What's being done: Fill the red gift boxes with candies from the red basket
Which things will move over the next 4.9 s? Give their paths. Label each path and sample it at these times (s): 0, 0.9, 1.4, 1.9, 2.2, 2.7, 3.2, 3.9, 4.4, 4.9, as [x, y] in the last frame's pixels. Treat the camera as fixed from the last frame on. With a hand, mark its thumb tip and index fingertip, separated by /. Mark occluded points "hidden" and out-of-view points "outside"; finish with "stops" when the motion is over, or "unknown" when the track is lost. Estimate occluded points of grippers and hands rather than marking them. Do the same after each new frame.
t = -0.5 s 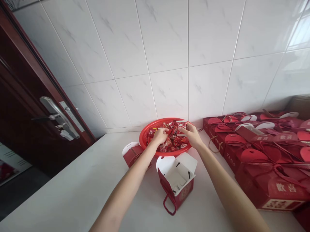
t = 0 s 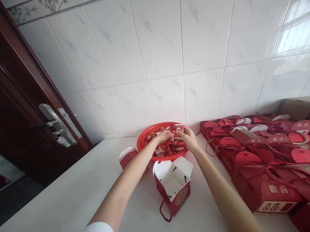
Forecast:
left hand: [174, 138]/[171, 139] [169, 133]/[169, 133] unknown

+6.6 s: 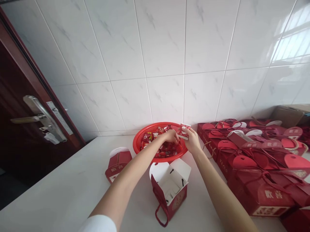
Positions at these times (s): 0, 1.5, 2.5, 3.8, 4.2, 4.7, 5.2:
handful of red and white wrapped candies: [185, 131] [186, 132] [185, 132] [175, 148] [174, 159] [176, 167] [175, 164]
left hand: [178, 144]/[178, 142] [164, 136]/[168, 136] [169, 145]/[177, 145] [169, 170]/[169, 165] [169, 155]/[162, 160] [171, 158]/[152, 167] [157, 190]/[160, 183]
right hand: [182, 128]/[182, 128] [183, 127]/[184, 126] [182, 128]/[183, 128] [175, 154]/[174, 153] [172, 165]/[171, 166] [176, 177]/[180, 178] [171, 172]/[173, 174]

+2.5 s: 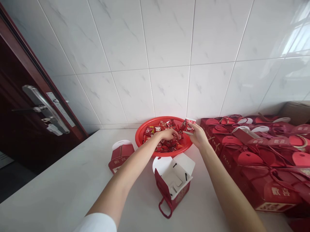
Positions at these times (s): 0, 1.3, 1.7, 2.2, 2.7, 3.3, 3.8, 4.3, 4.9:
red gift box with cord handles: [173, 181] [173, 181] [173, 181] [173, 181] [173, 187] stops
handful of red and white wrapped candies: [189, 126] [181, 142] [180, 152] [183, 160] [181, 157] [183, 157] [200, 138] [196, 126] [191, 131]
red candy with white pattern: hidden hidden hidden hidden [167, 188] [172, 167] [176, 148] [178, 140] [176, 144]
left hand: [171, 139]/[180, 140] [172, 164]/[172, 159] [173, 149]/[166, 154] [175, 152]/[156, 160] [160, 183]/[162, 176] [175, 187]/[178, 183] [178, 156]/[177, 146] [185, 148]/[178, 132] [180, 147]/[181, 145]
right hand: [186, 122]/[187, 122] [181, 148]/[180, 148] [177, 159]/[176, 160] [183, 172]/[186, 173] [176, 166]/[178, 168] [181, 167]/[191, 171] [198, 147]/[197, 146] [185, 138]/[185, 130] [179, 142]/[184, 135]

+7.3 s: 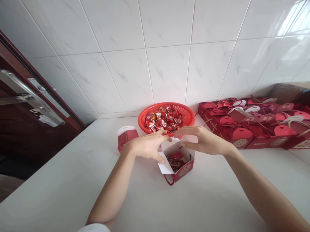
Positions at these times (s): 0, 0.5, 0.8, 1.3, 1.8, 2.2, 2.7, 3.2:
red gift box with cord handles: [178, 160] [184, 164] [184, 165] [183, 164] [185, 163] [185, 158] [184, 160] [185, 170]
left hand: [163, 163]/[172, 142] [176, 166]/[186, 144] [180, 166]/[180, 150] [179, 159]/[182, 139] [185, 161]/[185, 151] [181, 153]/[182, 144] [180, 152]/[179, 137] [188, 151]/[194, 129]
right hand: [182, 143]/[173, 141] [200, 163]/[193, 142] [200, 163]/[193, 147] [192, 165]/[187, 161] [198, 147]/[190, 145] [204, 145]/[205, 151] [211, 141]/[206, 139] [182, 151]/[184, 137]

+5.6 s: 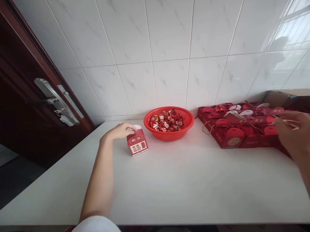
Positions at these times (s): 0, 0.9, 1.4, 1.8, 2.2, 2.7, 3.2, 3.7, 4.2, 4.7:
red gift box with white label: [137, 142] [161, 160] [166, 160] [165, 159] [171, 155] [173, 152] stops
left hand: [136, 132]/[137, 133] [172, 142]/[173, 143] [170, 147]/[168, 139] [150, 164]/[164, 141] [160, 161]/[169, 138] [160, 124]/[161, 119] [163, 135]/[166, 128] [171, 120]/[170, 116] [173, 121]/[171, 117] [172, 113]/[170, 118]
right hand: [275, 119]/[274, 114] [165, 158]/[167, 159] [178, 154]/[180, 157] [183, 156]/[181, 153] [184, 149]/[187, 147] [194, 129]/[192, 130] [173, 116]/[174, 116] [174, 112]/[174, 113] [173, 117]/[176, 114] [169, 120]/[169, 116]

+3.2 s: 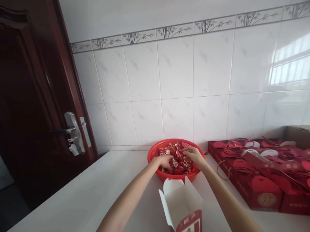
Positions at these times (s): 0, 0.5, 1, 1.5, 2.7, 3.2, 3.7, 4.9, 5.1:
handful of red wrapped candies: hidden hidden [186, 151] [182, 151] [185, 151] [187, 150] [194, 143] [189, 146] [192, 146]
left hand: [170, 175]/[173, 164] [179, 157]/[178, 151] [181, 158]/[179, 152] [180, 149]/[178, 154] [177, 179]/[178, 180] [181, 174]/[184, 172] [184, 150]/[184, 144] [188, 159]/[187, 149] [188, 158]/[185, 151]
right hand: [182, 151]/[182, 152] [182, 147]/[183, 147] [181, 153]/[184, 149] [177, 156]/[177, 151] [183, 151]/[187, 152] [184, 150]/[188, 151] [192, 143]/[194, 145] [187, 148]/[187, 145] [189, 145]/[190, 143]

